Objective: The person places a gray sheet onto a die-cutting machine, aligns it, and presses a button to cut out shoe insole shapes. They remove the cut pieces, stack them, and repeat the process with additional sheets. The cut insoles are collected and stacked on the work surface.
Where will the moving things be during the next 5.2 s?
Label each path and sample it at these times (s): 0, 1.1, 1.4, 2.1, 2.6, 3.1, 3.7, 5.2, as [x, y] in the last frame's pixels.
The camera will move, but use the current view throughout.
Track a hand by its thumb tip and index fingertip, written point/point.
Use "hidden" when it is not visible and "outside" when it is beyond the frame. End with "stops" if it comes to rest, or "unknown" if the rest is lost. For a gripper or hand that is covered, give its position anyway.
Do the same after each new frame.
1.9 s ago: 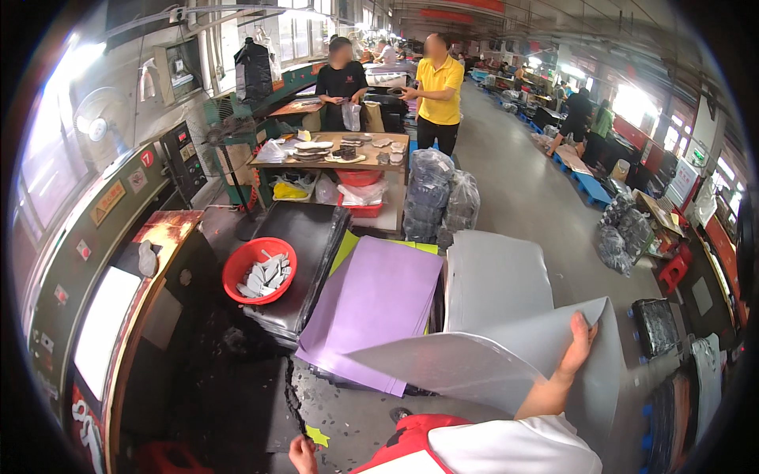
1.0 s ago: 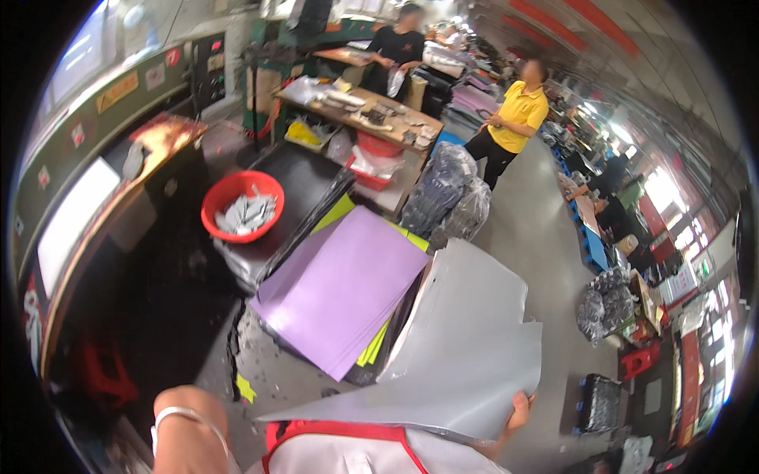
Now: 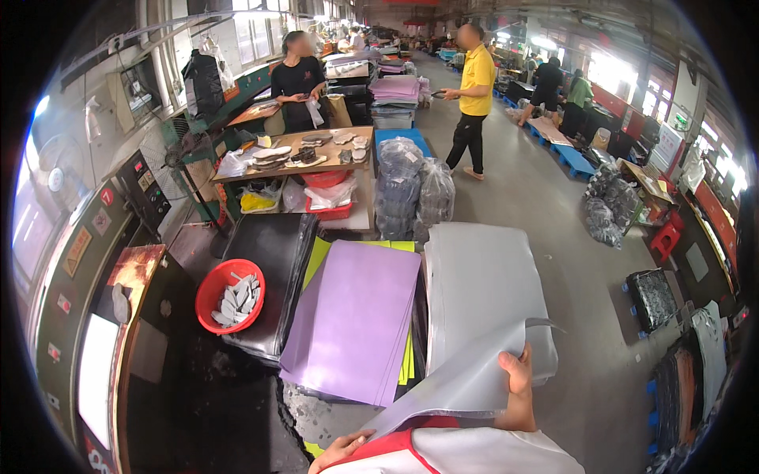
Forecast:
large gray sheet: [457, 385] [451, 374] [448, 382] [434, 380] [435, 374] [421, 371] [384, 371] [278, 359]
left hand: [366, 441]/[371, 432] [360, 442]/[361, 432] [359, 445]/[358, 432] [360, 442]/[358, 434] [358, 434]/[355, 426] [353, 446]/[349, 439] [324, 435]/[323, 431] [244, 422]/[248, 421]
right hand: [500, 356]/[494, 345] [487, 348]/[483, 332] [485, 351]/[483, 337] [466, 343]/[464, 344] [469, 335]/[468, 333] [458, 331]/[458, 330] [410, 332]/[407, 336] [291, 316]/[290, 320]

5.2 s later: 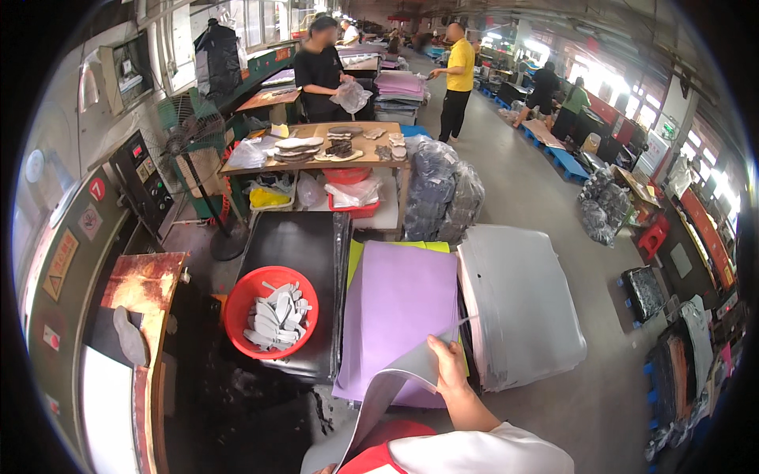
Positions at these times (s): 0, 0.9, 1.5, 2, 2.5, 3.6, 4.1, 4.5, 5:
large gray sheet: [391, 385] [131, 372] [151, 403] [152, 410] [160, 430] [162, 438] [169, 434] [158, 423] [143, 411]
left hand: [337, 461]/[337, 457] outside outside unknown
right hand: [429, 337]/[429, 342] [88, 430]/[82, 421] [185, 379]/[201, 384] [103, 354]/[104, 330] [117, 343]/[119, 326] [167, 354]/[169, 340] [112, 336]/[116, 328] [153, 418]/[136, 400] [137, 385]/[124, 367]

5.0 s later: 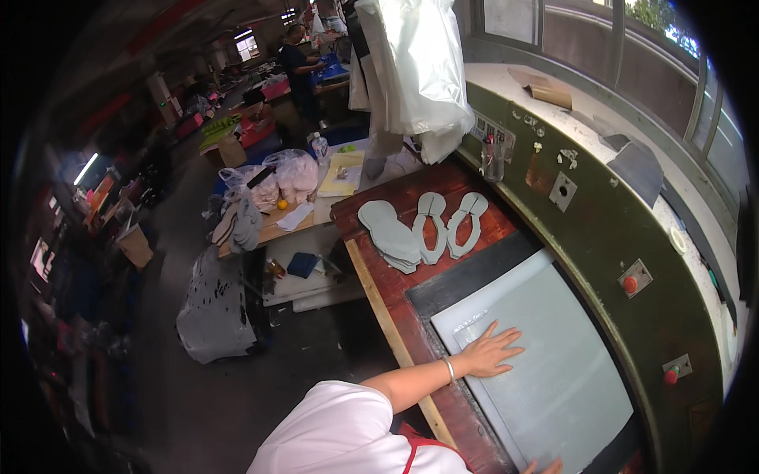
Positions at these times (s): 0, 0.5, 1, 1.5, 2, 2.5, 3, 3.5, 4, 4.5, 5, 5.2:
large gray sheet: [551, 373] [536, 373] [551, 374] [543, 366] [548, 377] [564, 367] stops
insole-shaped cutting die: outside outside outside outside [541, 370] [525, 316] [558, 301] [558, 301] [558, 301] [529, 325] [541, 364] [540, 360]
worn red wooden sliding table: [498, 355] [498, 355] [498, 355] [498, 355] [498, 355] [498, 355] [502, 376] [524, 359] [522, 347] [526, 344] [530, 348] [543, 339]
left hand: [508, 368]/[522, 347] [486, 340]/[499, 324] [496, 336]/[503, 319] [490, 342]/[504, 330] [477, 335]/[488, 314] [487, 328]/[501, 310] [492, 315]/[499, 309] [523, 300]/[525, 294] [504, 323]/[501, 323] [489, 328]/[502, 315] [487, 318]/[500, 309] [505, 303]/[515, 293]
right hand: [539, 464]/[563, 465] outside outside outside [502, 408]/[540, 400] [487, 341]/[523, 330] [669, 382]/[672, 411] [640, 395]/[654, 409] [563, 407]/[560, 408] [503, 342]/[545, 325] [521, 368]/[565, 352] [560, 351]/[601, 350]

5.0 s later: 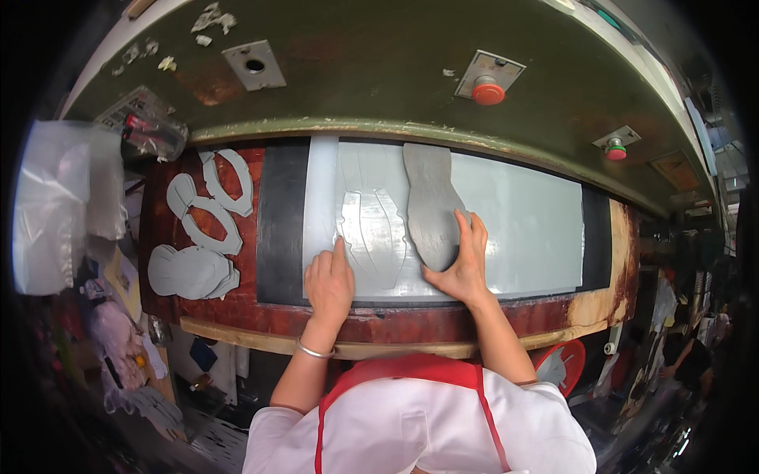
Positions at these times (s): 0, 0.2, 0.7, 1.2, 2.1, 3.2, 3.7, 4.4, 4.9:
insole-shaped cutting die: [434, 201] [428, 195] [428, 195] [428, 195] [474, 222] hidden [481, 159] [492, 216] [529, 210]
worn red wooden sliding table: [415, 249] [419, 226] [440, 187] [441, 207] [420, 270] [470, 202] [507, 217] [457, 250] [464, 244]
left hand: [340, 262]/[341, 242] [338, 229]/[336, 210] [355, 196]/[356, 188] [360, 216]/[358, 220] [368, 356]/[367, 354] [347, 206]/[347, 202] [343, 206]/[336, 208] [364, 332]/[362, 332] [366, 323]/[365, 323]
right hand: [428, 265]/[457, 212] [449, 212]/[495, 166] [582, 143]/[623, 160] [497, 249]/[499, 246] [470, 297]/[508, 256] [569, 145]/[612, 158] [480, 233]/[483, 238] [473, 275]/[507, 233] [505, 256]/[554, 221]

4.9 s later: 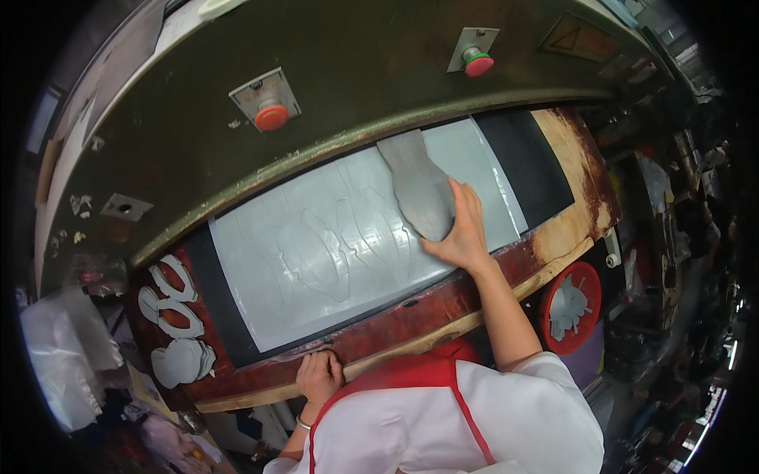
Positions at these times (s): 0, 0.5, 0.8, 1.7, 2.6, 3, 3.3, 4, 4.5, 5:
large gray sheet: [362, 225] [362, 225] [362, 225] [355, 234] [353, 233] [334, 206] [334, 206] [334, 206] [341, 246] [358, 270]
insole-shaped cutting die: [420, 184] [391, 137] [396, 150] [410, 193] [428, 168] [429, 164] [429, 162] [430, 157] [457, 143] [545, 216]
worn red wooden sliding table: [379, 249] [351, 206] [352, 213] [379, 256] [376, 256] [360, 252] [361, 254] [354, 216] [362, 259] [362, 259]
left hand: [334, 359]/[332, 359] [274, 272]/[275, 275] [268, 267]/[269, 269] [276, 341]/[272, 333] [286, 339]/[274, 321] [267, 278]/[263, 267] [270, 271]/[269, 265] [334, 301]/[332, 307] [368, 288]/[348, 265] [371, 341]/[359, 323]
right hand: [425, 239]/[452, 179] [417, 72]/[479, 57] [427, 114]/[475, 92] [416, 248]/[434, 203] [454, 184]/[484, 158] [431, 79]/[485, 61] [442, 145]/[478, 120] [449, 179]/[467, 168] [494, 194]/[502, 171] [542, 254]/[561, 232]

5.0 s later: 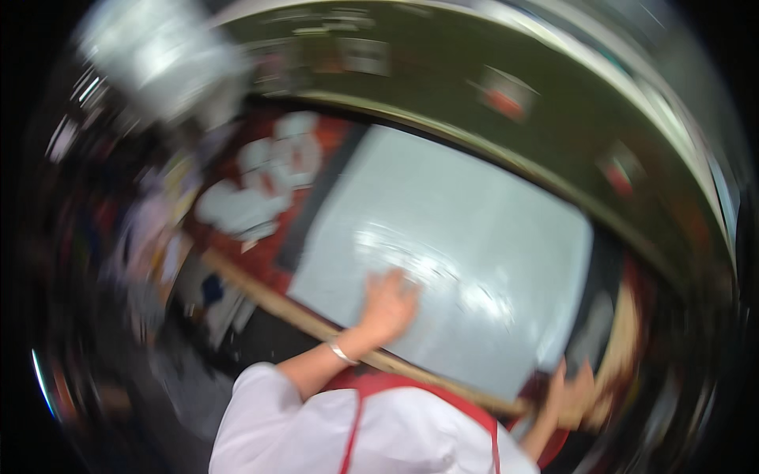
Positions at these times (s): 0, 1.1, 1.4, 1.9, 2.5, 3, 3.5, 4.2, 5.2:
large gray sheet: [445, 255] [465, 275] [470, 261] [451, 272] [460, 260] [449, 271] [442, 264] [439, 258] [432, 248]
insole-shaped cutting die: [589, 335] [584, 352] stops
bunch of gray cut insoles: hidden [521, 254] [471, 323] [488, 159] [431, 310] [414, 173] [398, 256] [340, 261] [219, 207]
left hand: [409, 305]/[415, 285] [482, 247]/[527, 241] [441, 345]/[474, 347] [467, 152]/[479, 139] [424, 313]/[446, 299] [375, 206]/[412, 200] [388, 260]/[397, 248] [322, 291]/[342, 282] [229, 211]/[231, 194]
right hand: [563, 363]/[588, 360] [491, 397]/[499, 374] [468, 382]/[473, 361] [466, 378]/[470, 356] [436, 356]/[431, 336] [407, 353]/[410, 334] [403, 334]/[393, 314] [353, 320]/[359, 300] [356, 350]/[356, 341]

